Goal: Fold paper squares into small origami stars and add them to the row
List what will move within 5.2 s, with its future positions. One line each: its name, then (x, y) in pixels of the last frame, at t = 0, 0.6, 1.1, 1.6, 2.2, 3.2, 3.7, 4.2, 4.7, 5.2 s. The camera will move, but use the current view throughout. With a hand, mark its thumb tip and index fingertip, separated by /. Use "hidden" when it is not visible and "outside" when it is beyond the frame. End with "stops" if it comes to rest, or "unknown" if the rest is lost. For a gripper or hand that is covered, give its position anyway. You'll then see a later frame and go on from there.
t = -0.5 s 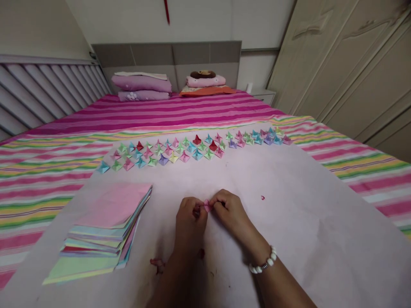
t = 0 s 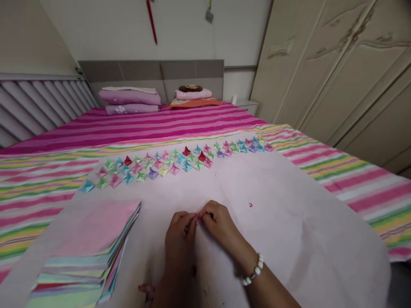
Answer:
small pink origami star: (198, 216) (197, 215) (210, 204) (210, 204) (203, 211) (220, 162) stops
left hand: (195, 218)/(201, 216) (197, 216)/(196, 209) (193, 213)/(191, 207) (193, 215)/(191, 208) (200, 216)/(202, 207) (196, 214)/(193, 205) (196, 215)/(194, 206) (195, 215)/(195, 205) (193, 218)/(197, 209) (132, 254)/(140, 240)
right hand: (207, 215)/(199, 221) (210, 218)/(204, 221) (222, 197)/(219, 200) (225, 202)/(214, 204) (214, 213)/(212, 220) (224, 165)/(221, 168) (222, 164)/(218, 163) (221, 243)/(212, 221) (223, 264)/(217, 238) (223, 266)/(218, 239)

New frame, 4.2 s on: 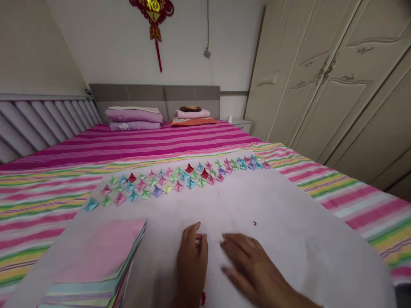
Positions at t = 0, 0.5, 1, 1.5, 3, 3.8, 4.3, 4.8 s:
left hand: (202, 234)/(201, 224) (200, 237)/(203, 227) (145, 277)/(151, 262) (98, 302)/(112, 282) (107, 290)/(115, 284) (110, 290)/(121, 278) (110, 288)/(119, 281) (112, 285)/(119, 273)
right hand: (230, 265)/(220, 241) (233, 289)/(225, 259) stops

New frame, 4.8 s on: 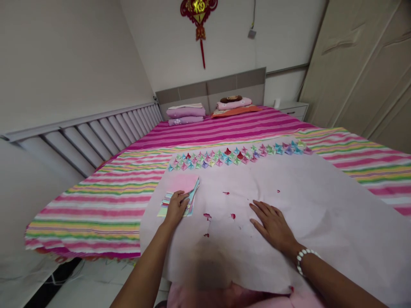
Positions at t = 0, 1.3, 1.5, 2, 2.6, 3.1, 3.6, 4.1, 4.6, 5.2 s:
light blue paper square: hidden (189, 200) (189, 200) (189, 199) (191, 197) (196, 191) (190, 199) (192, 198) (195, 197) (231, 172)
left hand: (188, 198)/(189, 195) (188, 204)/(187, 197) (188, 204)/(188, 197) (188, 204)/(188, 197) (188, 206)/(188, 198) (188, 203)/(188, 202) (189, 204)/(188, 201) (188, 207)/(188, 201) (188, 206)/(187, 201) (212, 184)/(216, 184)
right hand: (252, 218)/(249, 205) (193, 202)/(189, 197) (193, 202)/(188, 197) (191, 199)/(188, 201) (191, 203)/(192, 204) (185, 263)/(176, 270) (190, 203)/(189, 203) (192, 203)/(191, 208) (205, 204)/(204, 206) (242, 174)/(241, 175)

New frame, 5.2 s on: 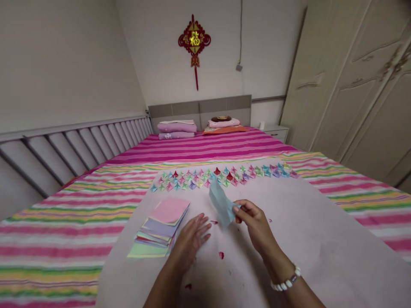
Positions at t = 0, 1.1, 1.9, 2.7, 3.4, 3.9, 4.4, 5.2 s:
light blue paper square: (221, 202) (230, 201) (223, 197) (230, 201) (239, 209) (240, 212) (234, 210) (236, 209)
left hand: (199, 216)/(204, 214) (222, 198)/(227, 200) (222, 199)/(225, 200) (232, 204)/(231, 208) (234, 210)/(233, 201) (235, 208)/(233, 213) (227, 203)/(226, 212) (231, 204)/(230, 210)
right hand: (233, 206)/(232, 206) (239, 199)/(240, 204) (235, 208)/(229, 198) (235, 204)/(236, 207) (240, 198)/(241, 201) (235, 204)/(237, 204) (244, 194)/(238, 197) (233, 205)/(232, 205)

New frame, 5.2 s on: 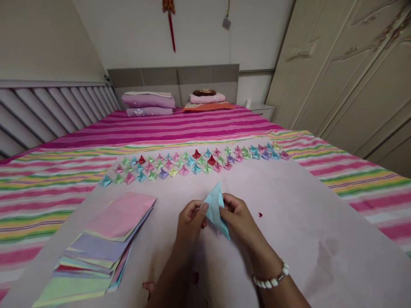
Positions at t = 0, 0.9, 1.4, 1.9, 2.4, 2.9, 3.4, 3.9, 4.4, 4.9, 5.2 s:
light blue paper square: (216, 210) (207, 216) (213, 205) (212, 203) (211, 200) (211, 201) (213, 201) (212, 202) (212, 204) (210, 202) (214, 206)
left hand: (209, 203)/(208, 210) (208, 211)/(203, 196) (206, 206)/(208, 198) (209, 205)/(207, 212) (210, 207)/(200, 193) (206, 208)/(203, 200) (206, 208)/(206, 206) (210, 207)/(210, 203) (208, 210)/(209, 205) (211, 208)/(208, 206) (213, 209)/(198, 189)
right hand: (211, 207)/(211, 205) (214, 210)/(202, 206) (221, 200)/(220, 198) (213, 205)/(217, 206) (213, 207)/(216, 206) (214, 206)/(216, 204) (215, 205)/(217, 203) (214, 205)/(216, 203) (218, 205)/(213, 199) (221, 203)/(216, 188) (212, 207)/(220, 212)

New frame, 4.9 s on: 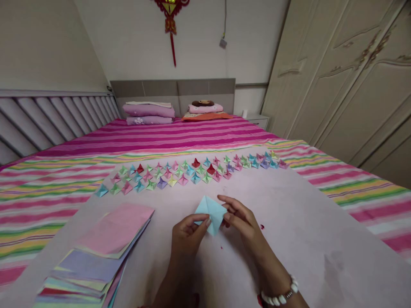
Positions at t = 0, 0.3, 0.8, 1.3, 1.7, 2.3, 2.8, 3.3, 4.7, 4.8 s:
light blue paper square: (211, 213) (215, 217) (215, 219) (210, 223) (213, 230) (211, 217) (215, 225) (211, 224) (215, 215) (217, 219)
left hand: (211, 219)/(209, 218) (214, 221)/(198, 199) (203, 211)/(209, 218) (208, 219)/(208, 233) (218, 233)/(220, 245) (210, 221)/(211, 216) (209, 222)/(210, 215) (210, 221)/(206, 214) (208, 215)/(206, 224) (208, 216)/(207, 226)
right hand: (223, 214)/(217, 198) (214, 219)/(221, 224) (213, 218)/(216, 223) (228, 212)/(218, 196) (219, 224)/(221, 222) (217, 217)/(221, 216) (220, 220)/(219, 215) (221, 221)/(217, 219) (218, 212)/(220, 219) (220, 208)/(220, 219)

